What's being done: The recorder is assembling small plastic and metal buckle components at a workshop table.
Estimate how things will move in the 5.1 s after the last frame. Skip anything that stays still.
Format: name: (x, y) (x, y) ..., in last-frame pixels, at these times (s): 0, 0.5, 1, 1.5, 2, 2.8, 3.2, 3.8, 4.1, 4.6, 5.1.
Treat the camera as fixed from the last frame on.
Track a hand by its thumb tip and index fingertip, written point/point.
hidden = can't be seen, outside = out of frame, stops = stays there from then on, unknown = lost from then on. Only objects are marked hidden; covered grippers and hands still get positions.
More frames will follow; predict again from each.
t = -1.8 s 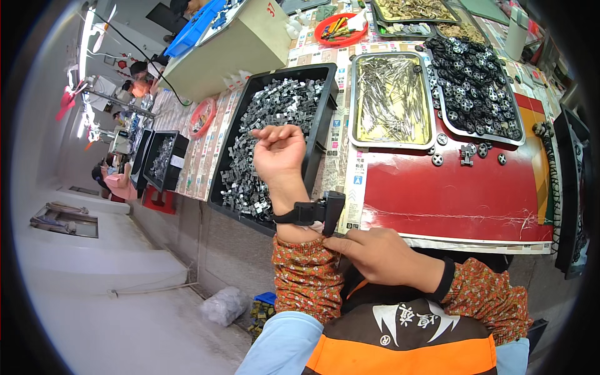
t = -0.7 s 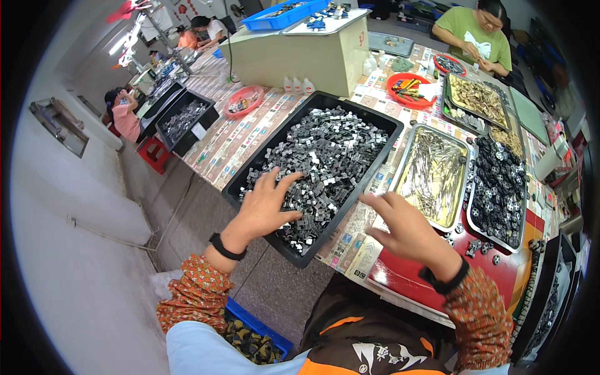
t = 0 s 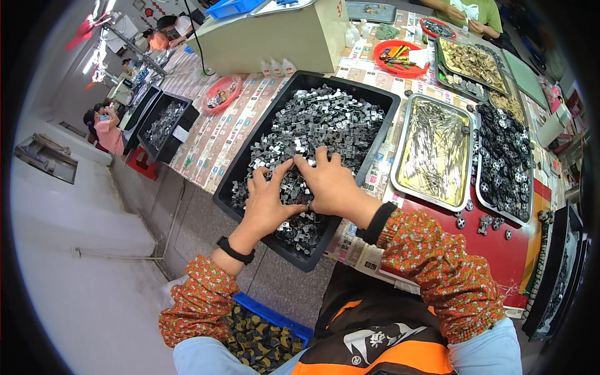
handful of grey metal brackets: (294, 186) (295, 170) (366, 163) (418, 225) (400, 198) (407, 210) stops
grey metal bracket: hidden hidden hidden hidden hidden hidden (438, 256) (407, 247) (414, 247) (428, 257) (436, 262)
thin metal axle pin: hidden hidden hidden hidden hidden hidden hidden hidden (443, 180) (451, 262) (446, 273)
left hand: (301, 212)/(287, 162) (300, 188)/(291, 162) (364, 187)/(359, 154) (413, 243)/(419, 222) (388, 210)/(401, 181) (396, 258)/(416, 240) (430, 271)/(442, 252) (412, 252)/(415, 237) (415, 251)/(420, 238) (422, 257)/(429, 244) (433, 263)/(435, 249)
right hand: (315, 205)/(299, 156) (307, 189)/(304, 148) (374, 186)/(375, 136) (420, 242)/(432, 208) (409, 219)/(416, 186) (477, 237)/(481, 221) (474, 244)/(480, 229) (441, 179)/(448, 176) (446, 180)/(449, 179) (454, 266)/(461, 265) (451, 281)/(454, 279)

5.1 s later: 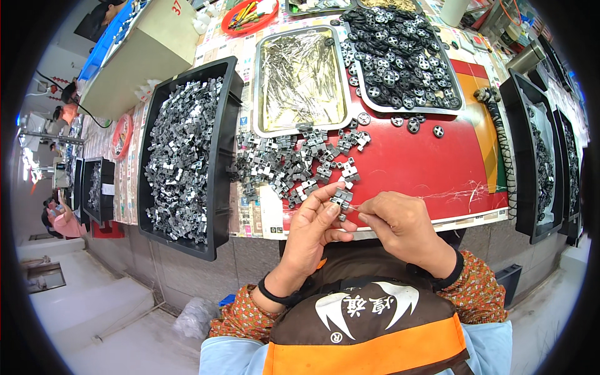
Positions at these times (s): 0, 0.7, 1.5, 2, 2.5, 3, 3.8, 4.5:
grey metal bracket: (342, 200) (347, 211) (366, 215) (373, 225) (362, 214) (364, 216) (362, 188) (369, 204)
thin metal axle pin: (354, 209) (363, 224) (378, 231) (377, 236) (375, 226) (369, 223) (364, 194) hidden
small black and silver wheel: (413, 125) (413, 125) (413, 125) (413, 125) (413, 125) (413, 125) (412, 133) (378, 208)
left hand: (333, 204)/(338, 186) (341, 212)/(343, 195) (360, 221)/(363, 196) (369, 234)/(370, 207) (359, 221)/(358, 202) (360, 221)/(360, 203) (358, 196)/(354, 185) (366, 213)/(358, 200)
right hand: (366, 216)/(368, 212) (373, 227)/(373, 230) (390, 234)/(390, 232) (383, 236)/(381, 242) (383, 229)/(386, 233) (375, 227)/(377, 229) (415, 131)/(418, 129) (384, 202)/(375, 207)

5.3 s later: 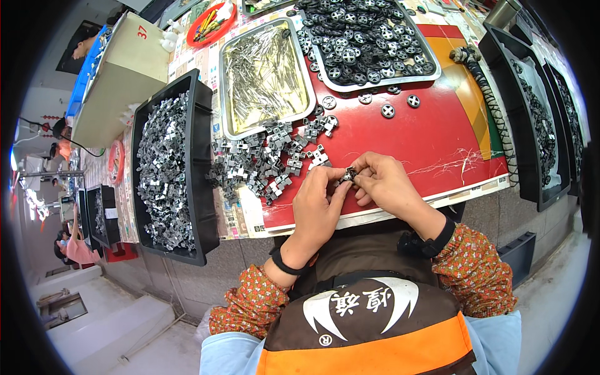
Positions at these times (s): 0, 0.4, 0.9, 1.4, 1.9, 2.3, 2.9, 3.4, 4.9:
grey metal bracket: (345, 177) (350, 174) (346, 178) (340, 178) (336, 176) (332, 179) (331, 179) (329, 177) (342, 181)
left hand: (347, 183)/(340, 176) (350, 181)/(345, 171) (346, 185)/(339, 176) (340, 185)/(334, 174) (335, 183)/(328, 172) (339, 183)/(331, 172) (339, 181)/(334, 170) (336, 179)/(329, 171) (349, 181)/(342, 175)
right hand: (356, 175)/(353, 173) (365, 175)/(367, 164) (364, 184)/(365, 173) (355, 184)/(361, 172) (361, 184)/(361, 170) (348, 173)/(346, 166) (343, 172)/(347, 166) (343, 171)/(346, 165) (358, 178)/(356, 170)

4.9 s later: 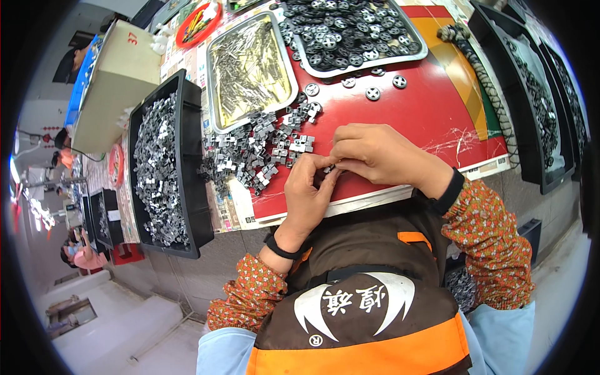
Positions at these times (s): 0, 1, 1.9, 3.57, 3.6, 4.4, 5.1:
grey metal bracket: (329, 169) (343, 161) (346, 156) (350, 153) (351, 153) hidden hidden
small black and silver wheel: (373, 94) (381, 90) (375, 130) (357, 148) (358, 147) (362, 145) (363, 143)
left hand: (337, 169)/(329, 163) (345, 165)/(338, 161) (349, 164)/(338, 159) stops
right hand: (344, 164)/(341, 156) (382, 96)/(380, 85) (379, 133)/(374, 126) (375, 152)/(350, 141) (374, 152)/(350, 142) (368, 151)/(360, 144) (370, 148)/(362, 140)

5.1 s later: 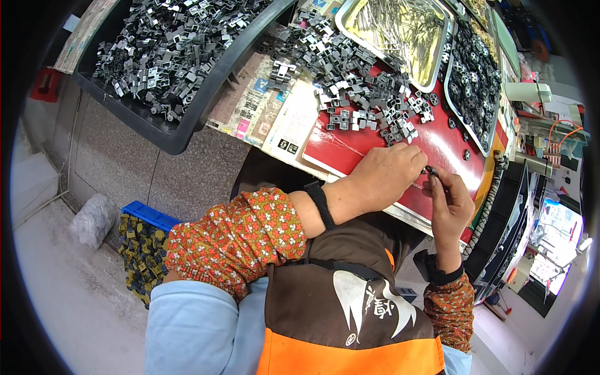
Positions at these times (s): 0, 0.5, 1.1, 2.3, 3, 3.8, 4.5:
grey metal bracket: hidden hidden hidden (411, 169) (387, 153) (397, 162) (409, 169)
small black and silver wheel: hidden hidden hidden hidden (388, 158) (399, 166) hidden
small black and silver wheel: (431, 171) (432, 171) (429, 171) (421, 168) (385, 146) (396, 159) (415, 170)
cloth-wrapped hammer: (494, 186) (494, 186) (494, 186) (494, 186) (492, 187) (503, 216) (465, 216)
left hand: (416, 176)/(414, 166) (415, 176)/(415, 167) (415, 175)/(415, 166) (408, 172)/(409, 164) (382, 156)/(381, 153) (392, 164)/(396, 160) (403, 173)/(405, 166)
right hand: (433, 179)/(433, 169) (433, 179)/(435, 168) (433, 185)/(437, 167) (427, 177)/(433, 166) (477, 204)/(490, 199) (480, 229)/(482, 218) (447, 250)/(474, 226)

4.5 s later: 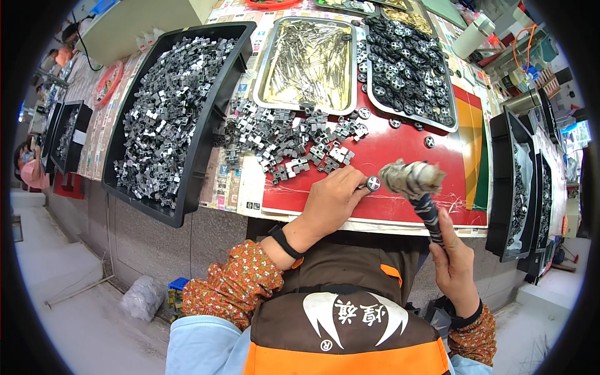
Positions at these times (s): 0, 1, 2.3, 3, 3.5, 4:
grey metal bracket: (367, 185) (370, 185) (363, 181) (366, 189) (365, 194) (363, 200)
small black and silver wheel: hidden hidden (368, 186) (356, 182) (350, 192) (350, 197)
small black and silver wheel: (373, 183) (376, 184) (368, 176) (367, 200) (375, 205) (376, 209)
cloth-wrapped hammer: (424, 203) (446, 192) (443, 191) (493, 184) stops
left hand: (365, 190)/(361, 183) (367, 189)/(365, 182) (361, 184)/(359, 175) (353, 191)/(364, 199) (356, 198)/(356, 193) (359, 209)/(353, 200)
right hand: (433, 244)/(444, 208) (448, 242)/(461, 203) (448, 230)/(457, 199) (453, 200)/(459, 184) (370, 219)/(386, 190) (366, 223)/(384, 200)

